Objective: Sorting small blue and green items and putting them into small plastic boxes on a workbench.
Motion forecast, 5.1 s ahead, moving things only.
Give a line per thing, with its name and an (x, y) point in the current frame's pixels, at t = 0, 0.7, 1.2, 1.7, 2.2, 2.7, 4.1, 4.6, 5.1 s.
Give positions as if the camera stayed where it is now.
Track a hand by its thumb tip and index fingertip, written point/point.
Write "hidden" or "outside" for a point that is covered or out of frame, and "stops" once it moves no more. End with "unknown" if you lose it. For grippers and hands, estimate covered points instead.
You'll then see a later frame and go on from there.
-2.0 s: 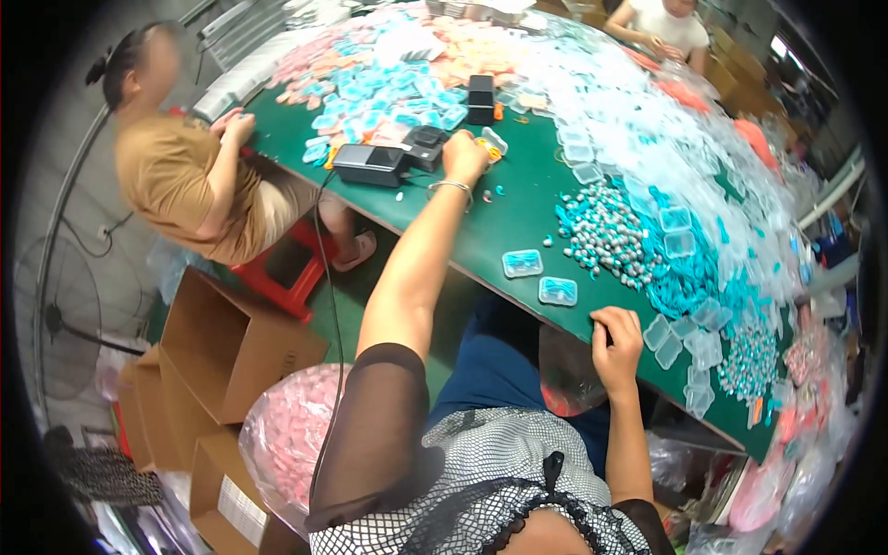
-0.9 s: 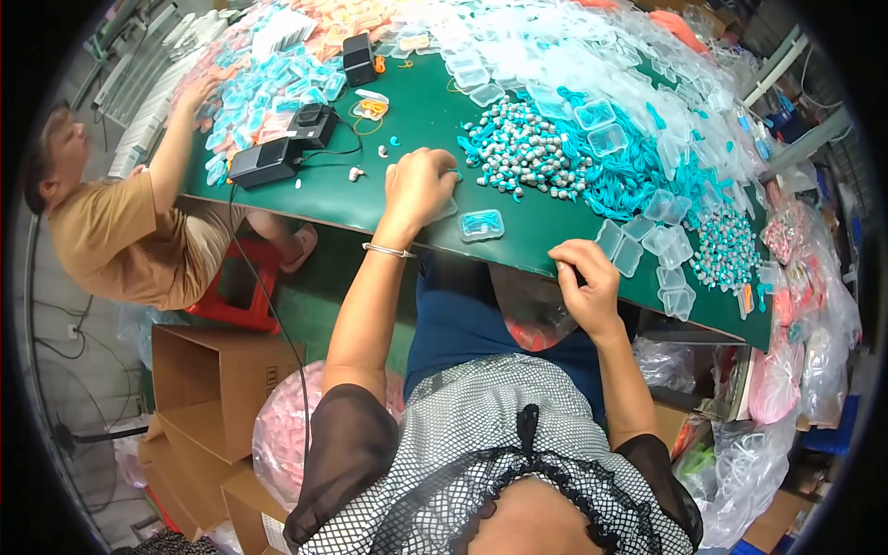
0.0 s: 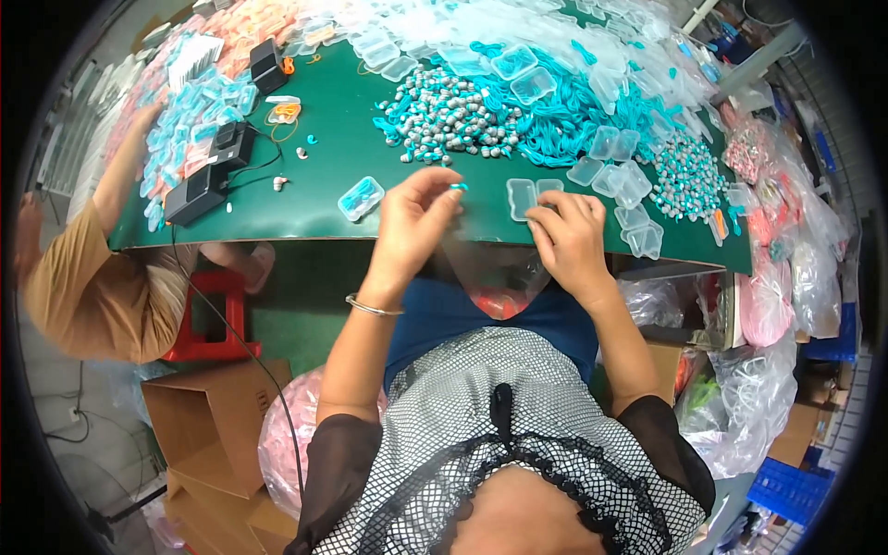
clear hinged plastic box: (533, 198) (518, 201) (518, 201) (518, 201) (507, 196) (511, 197) (510, 211) (511, 211) (516, 220)
teal and grey earplug: (459, 187) (495, 202) (506, 205) (506, 209) (506, 213) (507, 217) (504, 230) hidden hidden
teal and grey earplug: hidden (652, 193) (649, 193) (519, 207) (518, 210) (517, 214) (515, 227) hidden hidden
coiled teal cord: hidden hidden hidden hidden hidden hidden (516, 196) (514, 219) (517, 222)
left hand: (458, 193)/(461, 181) (491, 205)/(493, 195) (500, 209)/(500, 197) (496, 208)/(497, 200) (504, 232)/(500, 212) (504, 230)/(503, 211) (505, 244)/(500, 208) (506, 245)/(500, 208) (512, 241)/(505, 192)
right hand: (536, 224)/(534, 214) (653, 201)/(658, 195) (648, 198)/(652, 189) (527, 211)/(524, 202) (527, 218)/(517, 209) (546, 123)/(534, 115) (539, 202)/(536, 190) (533, 205)/(527, 188) (532, 200)/(528, 188)

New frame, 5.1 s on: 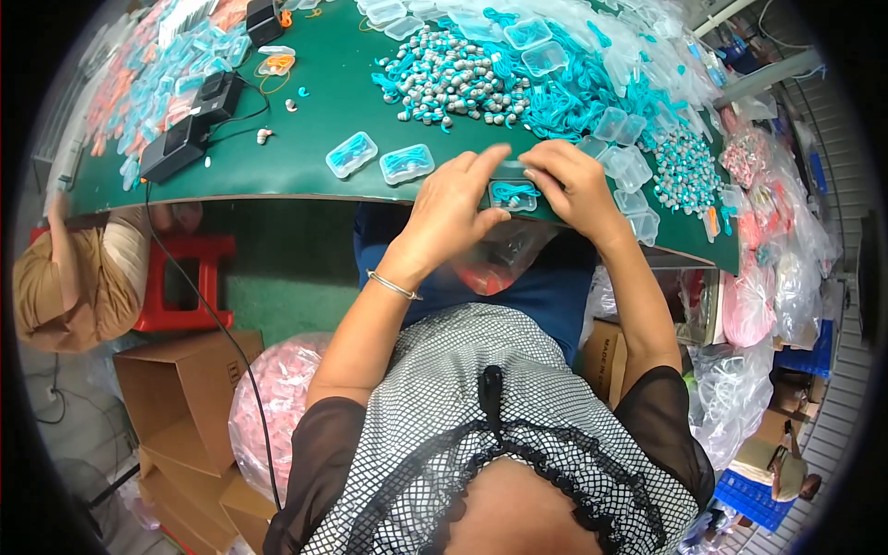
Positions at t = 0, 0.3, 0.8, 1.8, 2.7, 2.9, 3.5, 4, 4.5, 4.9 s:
clear hinged plastic box: (512, 190) (517, 189) (516, 189) (332, 115) stops
clear hinged plastic box: (597, 150) (597, 150) (597, 150) (597, 150) (588, 131) (588, 138) (558, 185) stops
coiled teal cord: (513, 193) (518, 186) (516, 187) (332, 115) stops
left hand: (507, 212)/(504, 161) (504, 210)/(505, 169) (504, 210)/(505, 169) (328, 128)/(317, 113) (489, 128)/(490, 116) (485, 122)/(488, 120) (493, 169)/(493, 159) (504, 177)/(502, 164) (494, 183)/(496, 171) (484, 179)/(488, 167)
right hand: (530, 172)/(528, 159) (554, 200)/(549, 182) (544, 224)/(538, 195) (563, 199)/(564, 182) (591, 168)/(602, 130) (598, 142)/(607, 114) (586, 199)/(573, 174) (588, 194)/(586, 181) (657, 189)/(657, 182) (651, 184)/(648, 187)

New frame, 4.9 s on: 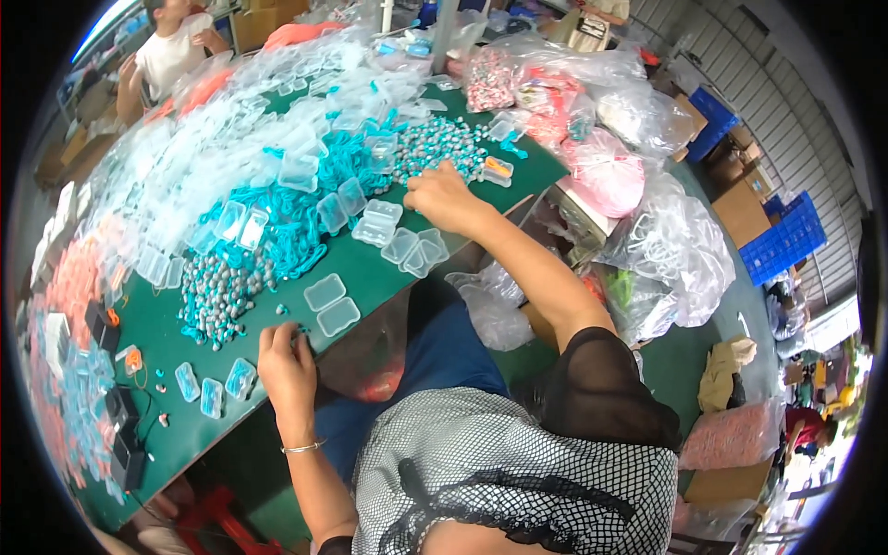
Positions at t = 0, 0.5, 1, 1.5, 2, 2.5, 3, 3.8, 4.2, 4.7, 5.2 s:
clear hinged plastic box: (332, 305) (332, 305) (332, 305) (330, 304) (325, 313) (322, 316) (316, 318) (324, 327) (322, 338) (175, 392) (174, 403)
teal and grey earplug: (301, 329) (315, 320) (328, 319) (341, 318) (338, 326) (335, 329) hidden hidden hidden hidden hidden
teal and grey earplug: hidden (407, 214) (348, 317) (349, 310) (345, 319) (343, 321) hidden hidden hidden hidden hidden
coiled teal cord: hidden hidden hidden hidden hidden (284, 253) (316, 334) (322, 333) (319, 341) (175, 393) (174, 403)
left hand: (297, 338)/(293, 328) (312, 325)/(305, 317) (341, 326)/(335, 321) (348, 326)/(326, 298) (345, 339)/(323, 317) (345, 341)/(321, 319) (346, 339)/(320, 315) (345, 334)/(313, 305) (335, 339)/(320, 331) (181, 398)/(168, 398) (216, 379)/(198, 369)
right hand: (419, 203)/(420, 207) (409, 212)/(404, 204) (353, 312)/(350, 307) (348, 288)/(337, 288) (322, 254)/(308, 251) (309, 237)/(300, 236) (343, 315)/(332, 310) (344, 298)/(333, 290) (349, 332)/(332, 317) (373, 254)/(362, 241) (388, 237)/(382, 202)

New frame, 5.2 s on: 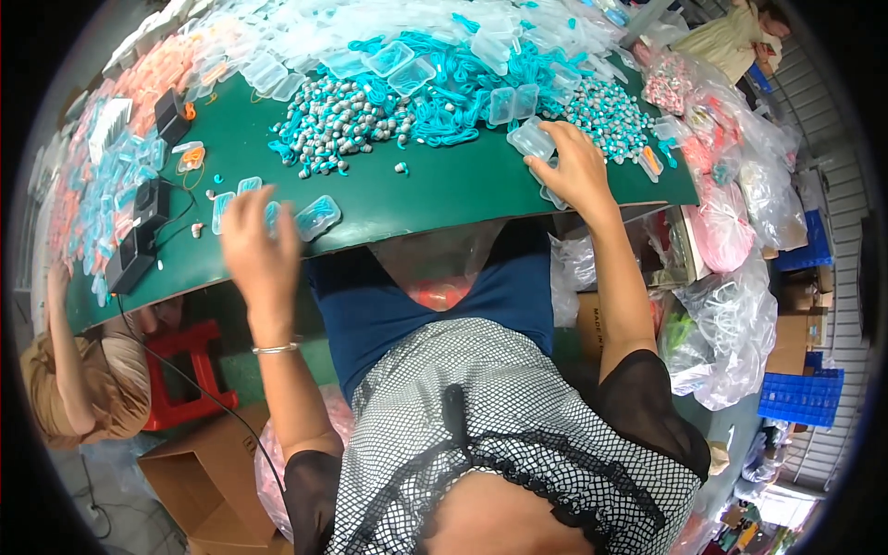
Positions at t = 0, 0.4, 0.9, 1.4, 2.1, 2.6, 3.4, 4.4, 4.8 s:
clear hinged plastic box: (513, 104) (513, 104) (467, 171) (460, 190) (452, 188) (452, 188) (464, 186) (466, 186) (446, 193)
teal and grey earplug: (401, 168) (401, 168) hidden hidden (442, 206) hidden hidden hidden hidden
coiled teal cord: hidden hidden hidden hidden hidden hidden hidden (442, 123) (452, 199)
left hand: (282, 207)/(268, 189) (413, 199)/(412, 178) (401, 172)/(397, 160) (428, 191)/(426, 181) (438, 211)/(436, 200) (454, 212)/(449, 206) (456, 221)/(446, 188) (460, 221)/(447, 187) (453, 226)/(440, 190)
right hand: (531, 159)/(542, 124) (529, 114)/(538, 79) (502, 169)/(498, 160) (478, 205)/(472, 182) (566, 141)/(568, 134) (475, 213)/(469, 204) (458, 146)/(455, 134) (455, 133)/(450, 123) (472, 197)/(467, 184)

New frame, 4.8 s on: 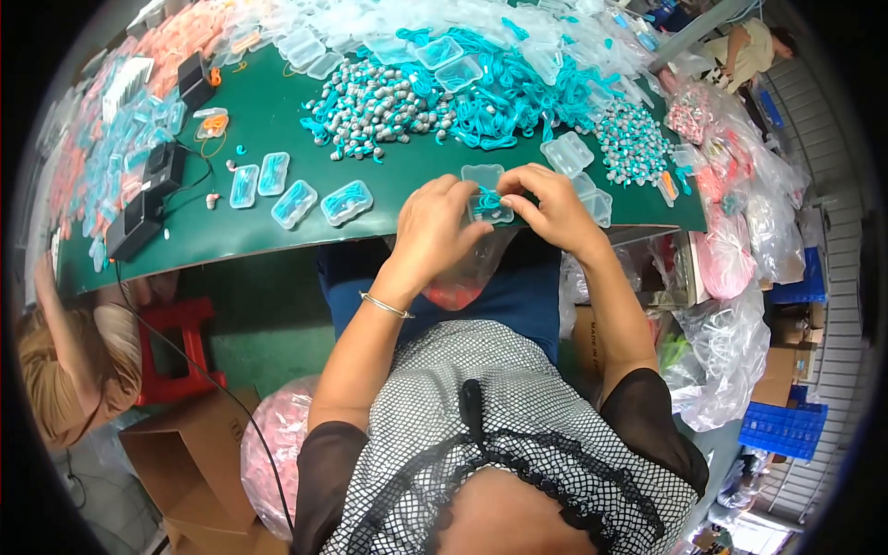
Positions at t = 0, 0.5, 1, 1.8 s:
right hand: (507, 200)/(503, 187) (501, 201)/(499, 193) (505, 200)/(495, 194) (498, 178)/(492, 157)

